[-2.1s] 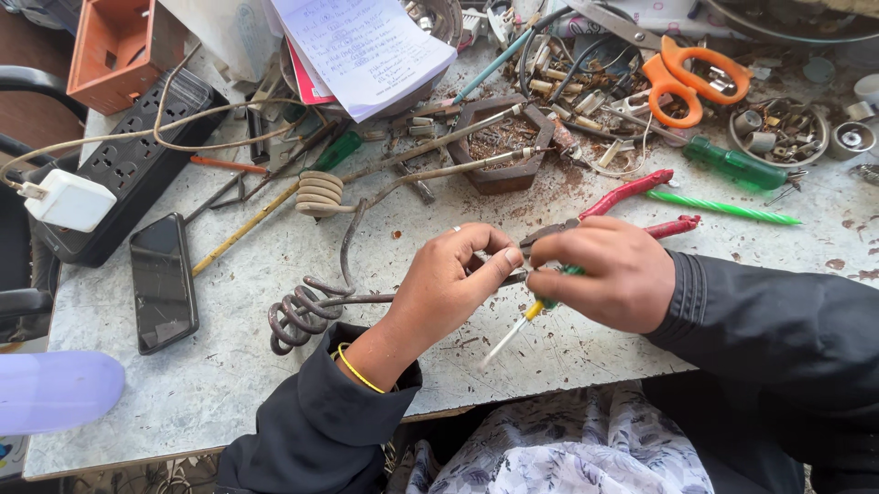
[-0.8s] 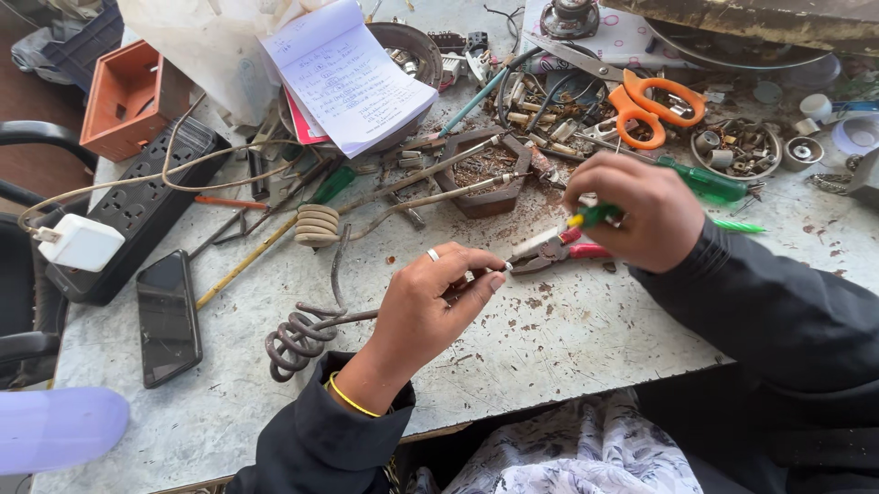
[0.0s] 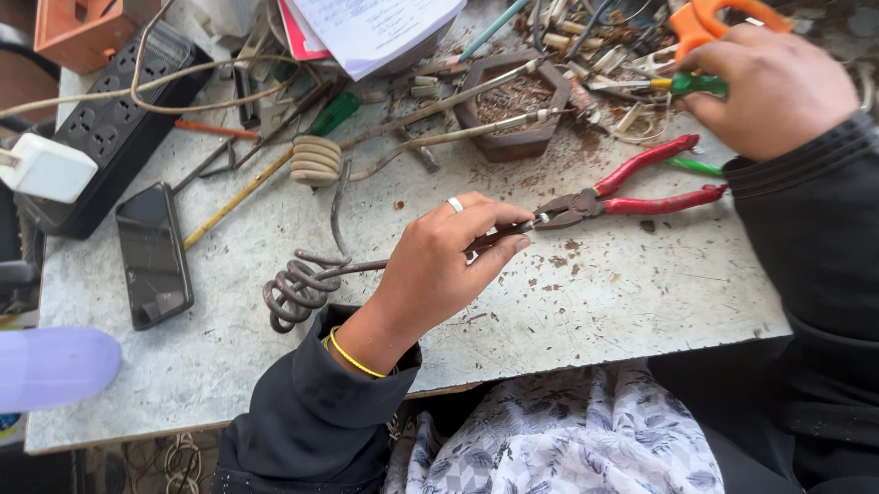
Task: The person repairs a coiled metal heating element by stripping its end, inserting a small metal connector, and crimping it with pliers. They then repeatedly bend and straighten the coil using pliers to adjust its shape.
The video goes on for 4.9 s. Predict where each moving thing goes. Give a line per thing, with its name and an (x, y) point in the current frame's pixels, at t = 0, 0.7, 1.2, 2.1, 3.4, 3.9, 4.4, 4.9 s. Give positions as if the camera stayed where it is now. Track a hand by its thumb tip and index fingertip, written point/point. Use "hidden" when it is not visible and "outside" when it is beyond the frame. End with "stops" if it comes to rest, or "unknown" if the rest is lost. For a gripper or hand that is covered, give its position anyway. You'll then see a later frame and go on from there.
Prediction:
dark gray coiled heating element: (304, 288) (321, 268) (329, 266) (296, 290) (325, 298) (310, 304) (500, 222) (507, 179)
red-handled pliers: (604, 200) (610, 196) (668, 168) (592, 256) (599, 185) (635, 253) (866, 118) outside
left hand: (523, 242)/(524, 218) (526, 238)/(526, 218) (509, 230)/(504, 209) (514, 226)/(506, 200) (506, 215)/(494, 174) (515, 287)/(532, 253) (513, 298)/(489, 181) (515, 244)/(481, 155)
right hand: (684, 100)/(687, 62) (634, 193)/(608, 167) (650, 208)/(623, 176) (581, 285)/(558, 244) (603, 213)/(588, 154) (634, 231)/(613, 186) (712, 137)/(732, 111) (807, 50)/(825, 5)

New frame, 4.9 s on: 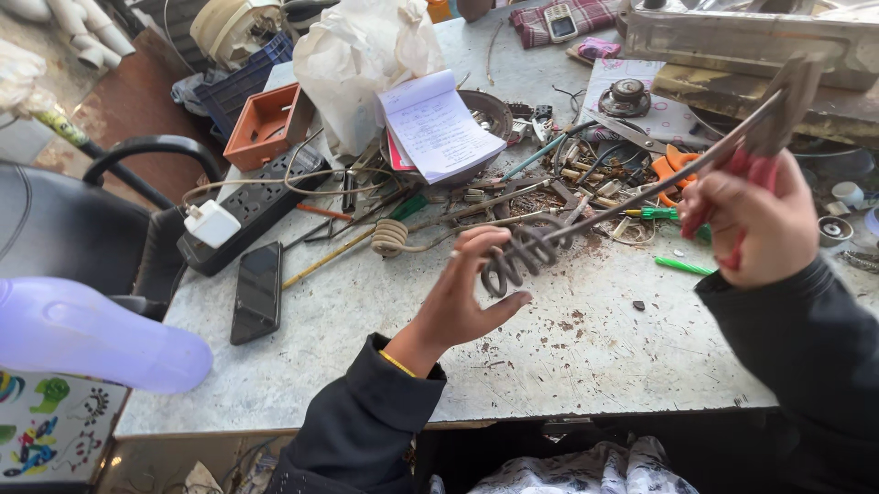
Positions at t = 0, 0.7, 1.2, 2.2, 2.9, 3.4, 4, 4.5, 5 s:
dark gray coiled heating element: (525, 252) (465, 328) (388, 268) (402, 185) (411, 226) (443, 224) (396, 238) (419, 220) (425, 231)
red-handled pliers: (758, 151) (646, 207) (646, 208) (656, 195) (661, 195) (692, 188) (670, 219) (674, 188) (681, 185)
left hand: (530, 302)/(508, 235) (504, 358)/(491, 288) (405, 281)/(409, 236) (401, 230)/(389, 193) (409, 254)/(376, 221) (449, 250)/(424, 208) (381, 218)/(407, 219) (404, 224)/(413, 192) (380, 233)/(405, 210)
right hand: (710, 186)/(716, 163) (637, 237)/(621, 225) (631, 241)/(622, 221) (634, 229)/(637, 207) (646, 233)/(639, 214) (674, 203)/(676, 179) (662, 217)/(666, 204) (653, 210)/(661, 192) (649, 205)/(664, 194)

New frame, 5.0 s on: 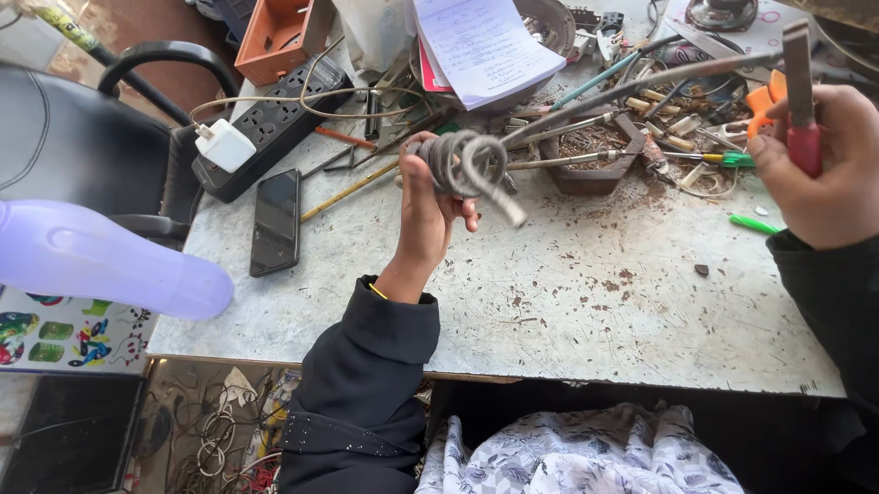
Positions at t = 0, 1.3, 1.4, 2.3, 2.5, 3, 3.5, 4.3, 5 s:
dark gray coiled heating element: (463, 165) (443, 150) (434, 124) (481, 148) (472, 144) (473, 179) (476, 176) (417, 139) (407, 139)
red-handled pliers: (802, 121) (788, 134) (764, 130) (801, 117) (824, 121) outside (774, 121) (764, 154) (711, 170)
left hand: (410, 164)/(441, 138) (404, 150)/(441, 138) (426, 157)/(419, 118) (488, 180)/(463, 120) (472, 171)/(456, 134) (442, 151)/(463, 180) (476, 189)/(467, 132) (384, 138)/(415, 125) (362, 136)/(393, 125)
right hand: (749, 146)/(774, 131) (749, 149)/(782, 125) (731, 161)/(752, 140) (760, 137)/(781, 113) (776, 135)/(804, 115) (819, 138)/(854, 118) (735, 150)/(748, 132) (747, 152)/(774, 128) (682, 195)/(707, 152)

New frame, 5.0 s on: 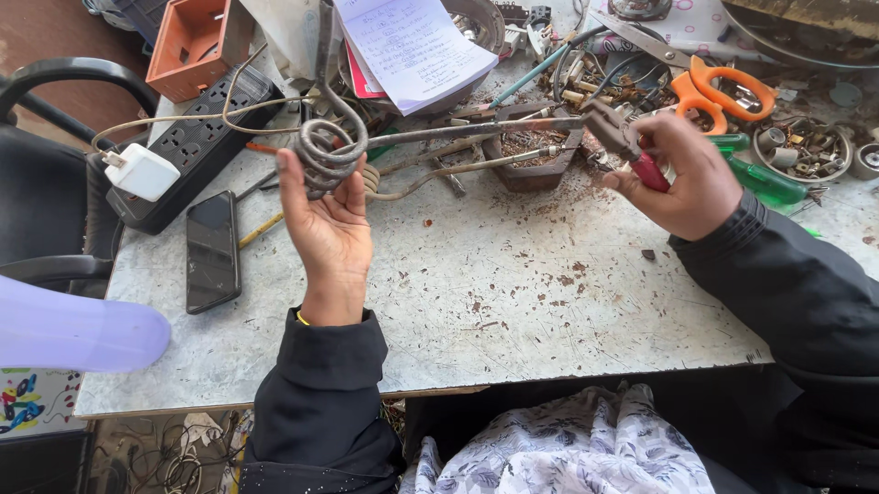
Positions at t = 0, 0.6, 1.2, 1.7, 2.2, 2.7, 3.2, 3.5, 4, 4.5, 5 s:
dark gray coiled heating element: (330, 154) (332, 154) (361, 159) (382, 142) (389, 147) (422, 178) (442, 176) (443, 180) (432, 174) stops
red-handled pliers: (635, 156) (639, 155) (628, 204) (631, 211) stops
left hand: (279, 156)/(314, 139) (286, 156)/(311, 140) (334, 162)/(333, 137) (349, 159)/(351, 129) (368, 167)/(353, 142) (436, 208)/(409, 146) (462, 208)/(435, 152) (458, 213)/(433, 160) (449, 197)/(429, 154) stops
right hand: (611, 183)/(629, 140) (606, 190)/(655, 142) (622, 200)/(616, 166) (628, 178)/(621, 183) (655, 148)/(650, 177) (670, 125)/(665, 125) (657, 137)/(645, 123) (664, 127)/(654, 117) (675, 119)/(672, 109) (680, 111)/(674, 111) (684, 110)/(672, 107)

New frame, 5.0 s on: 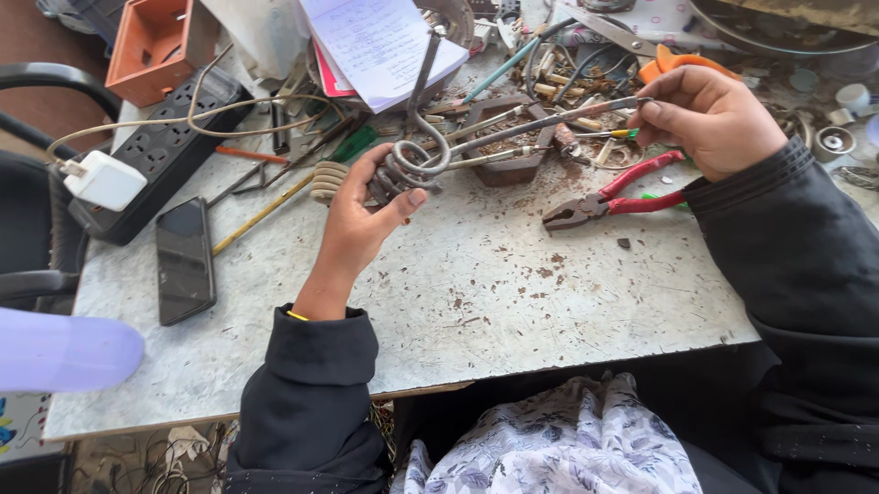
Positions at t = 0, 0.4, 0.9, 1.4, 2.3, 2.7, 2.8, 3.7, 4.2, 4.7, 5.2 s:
dark gray coiled heating element: (409, 167) (404, 169) (365, 156) (395, 168) (436, 215) (399, 203) (371, 194) (447, 192) (464, 217) (483, 111) (518, 32)
left hand: (423, 195)/(400, 148) (416, 192)/(394, 147) (375, 170)/(358, 135) (405, 191)/(389, 145) (456, 239)/(436, 190) (408, 210)/(384, 174) (404, 198)/(369, 167) (434, 203)/(375, 130) (401, 196)/(385, 136) (426, 213)/(368, 117) (406, 192)/(373, 120)
right hand: (654, 104)/(643, 101) (651, 106)/(635, 103) (617, 183)/(608, 175) (653, 108)/(652, 82) (700, 98)/(703, 85) (634, 187)/(617, 168) (633, 181)/(618, 165) (599, 203)/(565, 178) (604, 209)/(570, 186) (608, 178)/(583, 165) (611, 158)/(576, 168)

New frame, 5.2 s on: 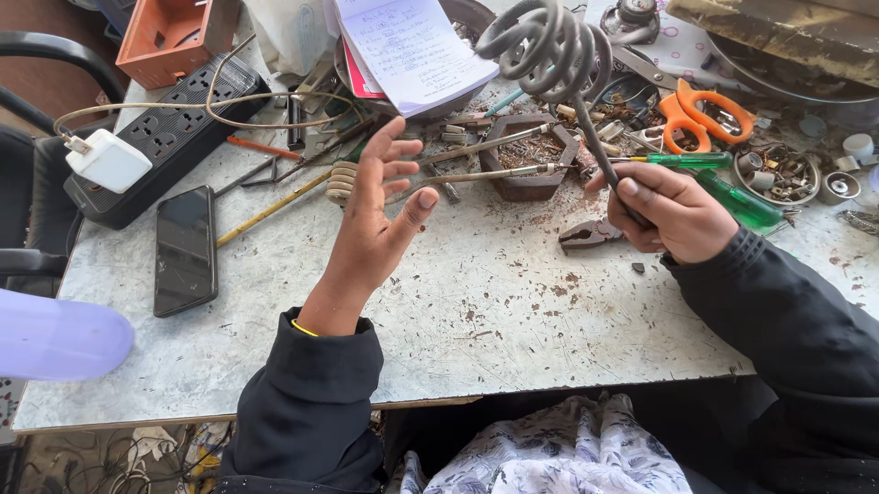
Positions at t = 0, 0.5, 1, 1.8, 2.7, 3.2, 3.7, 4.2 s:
dark gray coiled heating element: (549, 49) (595, 33) (631, 46) (633, 35) (566, 67) (455, 190) (470, 225) (497, 247)
left hand: (432, 197)/(399, 122) (430, 198)/(407, 126) (438, 191)/(445, 168) (490, 194)/(493, 176) (472, 212)/(454, 197) (436, 198)/(459, 138) (486, 249)/(482, 182) (530, 294)/(511, 219)
right hand: (629, 181)/(594, 188) (661, 168)/(626, 176) (681, 159)/(657, 143) (697, 148)/(689, 128) (657, 179)/(627, 165) (584, 273)/(569, 241) (594, 264)/(576, 234) (605, 243)/(583, 218)

